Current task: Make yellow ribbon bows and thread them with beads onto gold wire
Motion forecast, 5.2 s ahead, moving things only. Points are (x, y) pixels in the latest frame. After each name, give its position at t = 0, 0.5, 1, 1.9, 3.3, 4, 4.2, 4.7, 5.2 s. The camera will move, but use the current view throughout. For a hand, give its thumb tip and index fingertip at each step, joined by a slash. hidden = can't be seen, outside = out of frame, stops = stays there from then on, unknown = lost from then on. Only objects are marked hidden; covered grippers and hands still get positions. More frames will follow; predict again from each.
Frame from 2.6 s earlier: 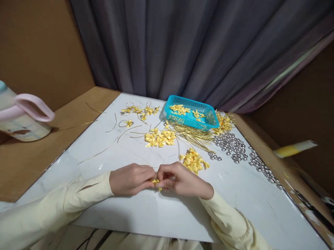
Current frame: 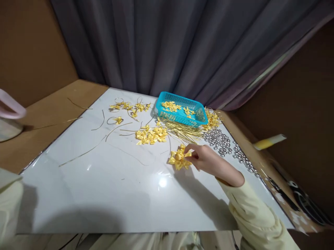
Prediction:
yellow ribbon bow: hidden (154, 138) (155, 138) (174, 162) (176, 173) (177, 171) (174, 170) (170, 171) (163, 162)
right hand: (187, 157)/(184, 157) (157, 142)/(155, 140) (155, 137)/(150, 139) (182, 165)/(181, 161) (184, 173)/(186, 169) (184, 170)/(188, 168) (181, 170)/(186, 170) (176, 172)/(181, 173) (187, 148)/(183, 152)

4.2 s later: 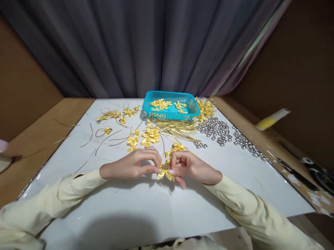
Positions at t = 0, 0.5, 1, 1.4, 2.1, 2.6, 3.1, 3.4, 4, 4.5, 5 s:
yellow ribbon bow: (165, 174) (163, 174) (155, 166) (155, 166) (155, 166) hidden hidden hidden hidden hidden hidden
yellow ribbon bow: hidden hidden hidden (153, 134) (154, 152) (157, 168) (159, 170) (158, 170) (158, 175) (158, 170) (161, 173)
left hand: (162, 170)/(157, 175) (160, 171)/(157, 177) (146, 151)/(146, 152) (141, 140)/(134, 145) (151, 145)/(156, 145) (153, 164)/(154, 165) (152, 167)/(151, 175) (151, 169)/(153, 175) (157, 174)/(154, 178) (158, 167)/(153, 174) (158, 176)/(153, 176)
right hand: (168, 174)/(176, 172) (166, 176)/(174, 175) (177, 146)/(175, 151) (159, 138)/(156, 138) (153, 156)/(157, 150) (162, 167)/(165, 165) (164, 170)/(164, 168) (163, 172)/(166, 172) (162, 180)/(169, 178) (165, 173)/(169, 178) (162, 174)/(173, 172)

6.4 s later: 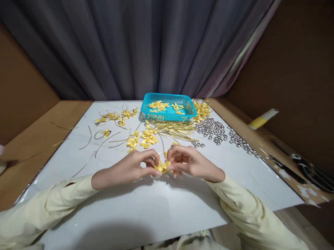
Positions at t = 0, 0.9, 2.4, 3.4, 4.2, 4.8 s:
yellow ribbon bow: hidden hidden hidden (151, 152) (158, 169) (159, 178)
left hand: (160, 172)/(156, 168) (158, 171)/(155, 176) (156, 167)/(154, 173) (151, 155)/(153, 147) (158, 170)/(157, 171) (157, 177)/(155, 181)
right hand: (166, 168)/(171, 164) (165, 180)/(172, 172) (163, 167)/(170, 166) (157, 151)/(155, 149) (165, 172)/(163, 173) (167, 176)/(168, 182)

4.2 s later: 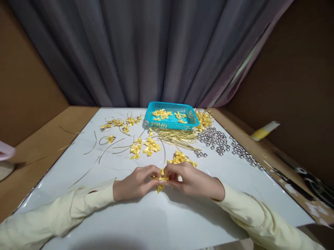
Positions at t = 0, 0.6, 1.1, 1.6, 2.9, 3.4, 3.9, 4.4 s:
yellow ribbon bow: (161, 178) (162, 187) (160, 202) (162, 194) (161, 197) (165, 206) (161, 206) (158, 193)
left hand: (160, 180)/(159, 180) (161, 186)/(158, 190) (159, 202)/(154, 199) (160, 190)/(155, 190) (157, 205)/(153, 205) (160, 208)/(156, 206) (158, 210)/(149, 207) (161, 199)/(149, 192)
right hand: (168, 182)/(166, 182) (170, 186)/(171, 193) (163, 201)/(172, 198) (165, 191)/(173, 187) (166, 196)/(172, 202) (164, 197)/(172, 196) (163, 198)/(170, 196) (163, 196)/(168, 189)

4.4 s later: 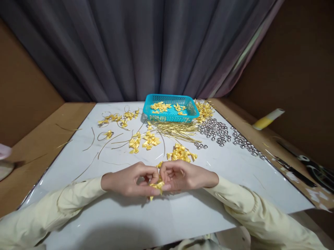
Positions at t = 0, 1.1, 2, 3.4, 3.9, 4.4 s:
yellow ribbon bow: (158, 186) (161, 166) (160, 193) (164, 194) (159, 184) (159, 184)
left hand: (161, 192)/(149, 185) (157, 165)/(155, 168) (158, 191)/(160, 195) (158, 188)/(156, 194) (153, 167)/(152, 173) (146, 158)/(146, 159)
right hand: (162, 189)/(167, 181) (163, 169)/(164, 167) (168, 196)/(168, 194) (167, 198)/(172, 188) (167, 152)/(166, 148) (149, 148)/(151, 151)

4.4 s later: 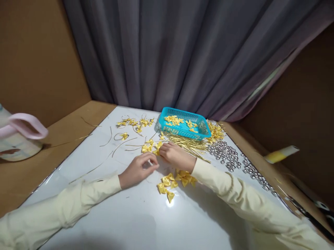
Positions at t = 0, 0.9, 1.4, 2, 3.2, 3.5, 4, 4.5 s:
yellow ribbon bow: (158, 151) (165, 185) (165, 185) (166, 190) (166, 182) (167, 189) (170, 180) (182, 171)
left hand: (158, 167)/(157, 167) (161, 183)/(163, 185) (158, 182)/(162, 186) (160, 189)/(161, 191) (162, 181)/(159, 185) (161, 185)/(158, 188) (163, 175)/(162, 179) (159, 161)/(157, 166)
right hand: (160, 157)/(161, 161) (168, 188)/(169, 187) (173, 187)/(170, 189) (174, 193)/(174, 192) (177, 186)/(176, 187) (173, 189)/(176, 190) (172, 181)/(176, 184) (180, 163)/(182, 166)

